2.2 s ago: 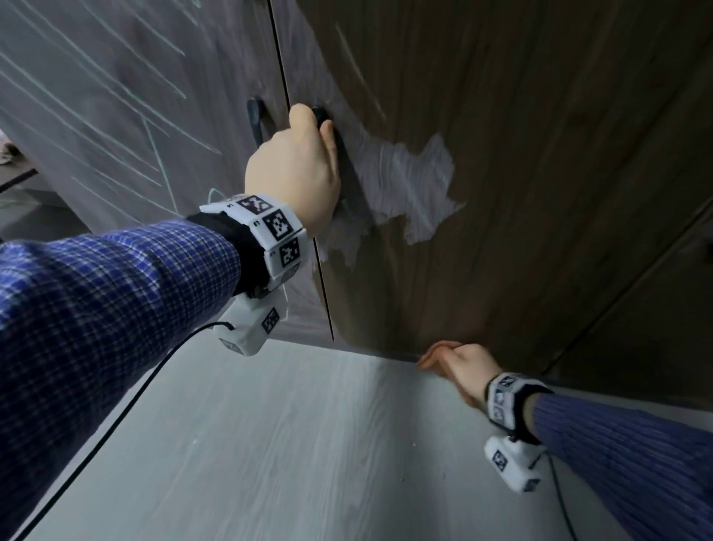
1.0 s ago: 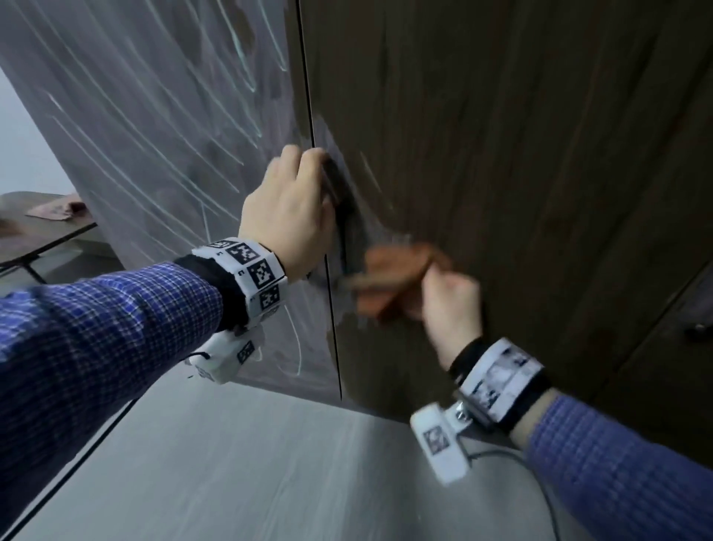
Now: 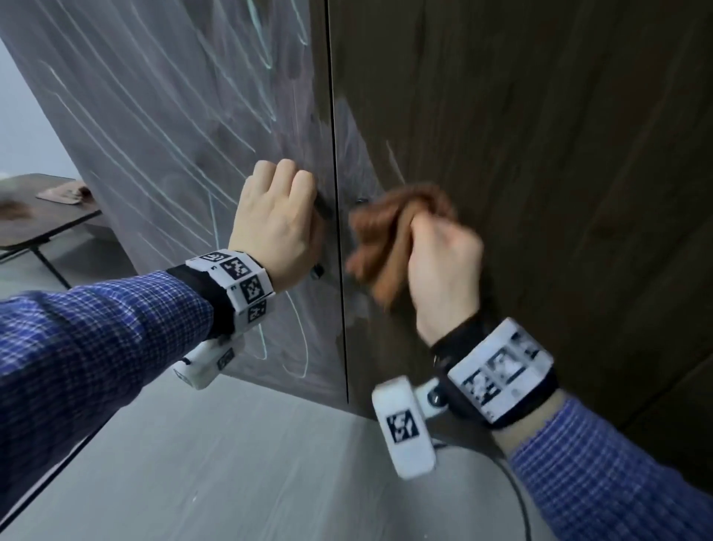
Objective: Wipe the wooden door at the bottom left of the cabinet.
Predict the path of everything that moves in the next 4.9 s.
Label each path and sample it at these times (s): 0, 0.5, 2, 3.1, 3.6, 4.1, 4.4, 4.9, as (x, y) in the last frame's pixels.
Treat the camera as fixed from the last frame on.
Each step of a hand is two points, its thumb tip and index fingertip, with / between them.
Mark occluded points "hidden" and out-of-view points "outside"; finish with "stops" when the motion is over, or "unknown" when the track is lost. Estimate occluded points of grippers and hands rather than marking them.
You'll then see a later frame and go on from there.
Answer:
orange cleaning cloth: (390, 232) (372, 331) (333, 267) outside outside outside (153, 44) outside
left hand: (309, 202)/(301, 205) (305, 205)/(303, 205) (302, 193)/(306, 199) (172, 108)/(161, 81) outside outside/(4, 5) outside outside/(3, 1)
right hand: (411, 212)/(385, 235) (386, 317)/(373, 338) (331, 279)/(320, 282) outside outside outside (163, 102)/(164, 84) (110, 27)/(99, 3)

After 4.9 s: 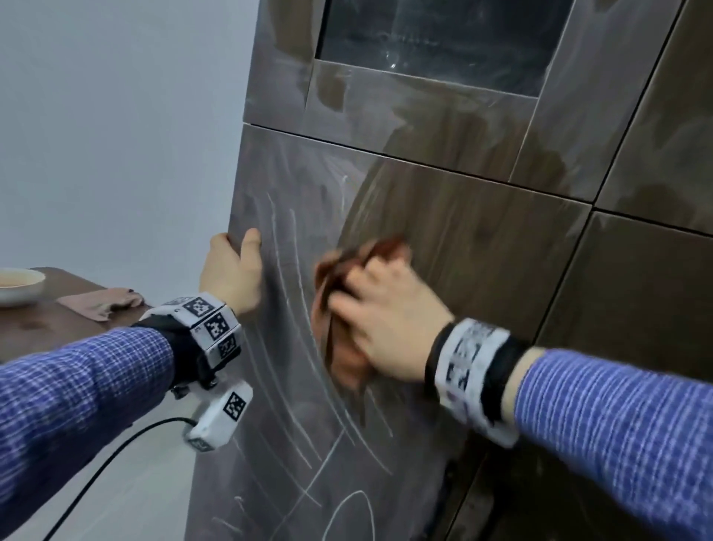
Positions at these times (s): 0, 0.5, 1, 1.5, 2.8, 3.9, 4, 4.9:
orange cleaning cloth: (348, 299) (356, 270) (341, 143) (300, 121) (267, 296) (292, 416) (337, 334) (338, 478)
left hand: (248, 231)/(236, 247) (375, 362)/(378, 328) (411, 227)/(374, 152) (377, 185)/(327, 124) (318, 341)/(304, 298) (310, 483)/(317, 447) (361, 413)/(367, 366) outside/(325, 525)
right hand: (353, 327)/(344, 303) (383, 299)/(361, 284) (420, 306)/(409, 281) (386, 328)/(370, 318) (363, 321)/(373, 259) (365, 321)/(374, 260) (366, 318)/(373, 260) (443, 534)/(438, 492)

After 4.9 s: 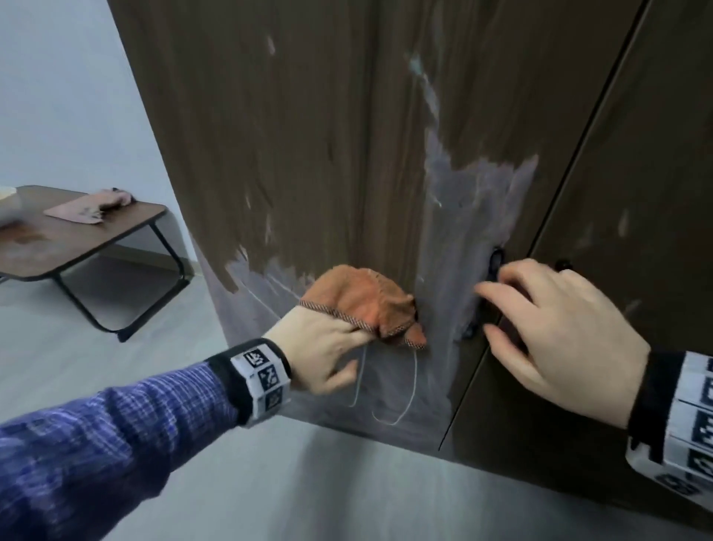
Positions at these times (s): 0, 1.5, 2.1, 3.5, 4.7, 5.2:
orange cleaning cloth: (363, 301) (427, 179) (399, 368) (398, 427) (266, 362) (381, 381)
left hand: (351, 369)/(359, 344) (412, 259)/(424, 217) (365, 416)/(396, 385) (381, 444)/(397, 441) (238, 390)/(267, 385) (360, 418)/(379, 398)
right hand: (489, 321)/(479, 283) (465, 337)/(464, 328) (474, 307)/(464, 322) (476, 304)/(464, 310) (472, 303)/(460, 309) (476, 304)/(464, 314)

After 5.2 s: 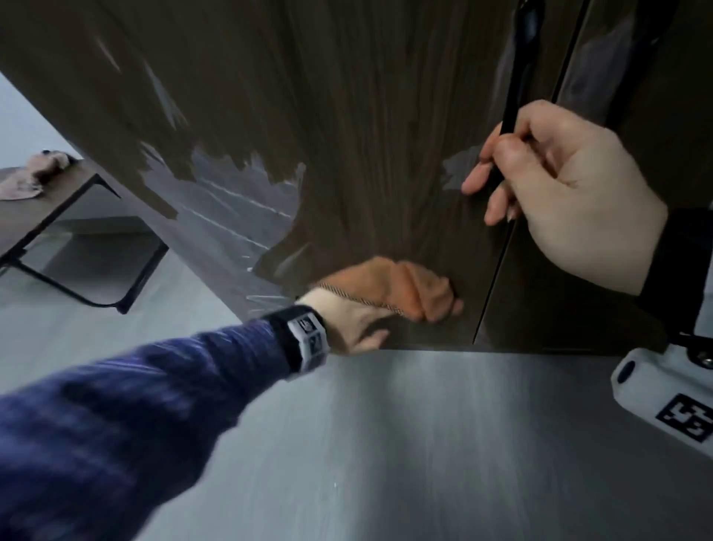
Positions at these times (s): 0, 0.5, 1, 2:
orange cleaning cloth: (392, 288) (318, 209) (336, 318) (256, 162)
left hand: (377, 332)/(395, 307) (330, 270)/(333, 238) (306, 365)/(343, 335) (265, 171)/(236, 160)

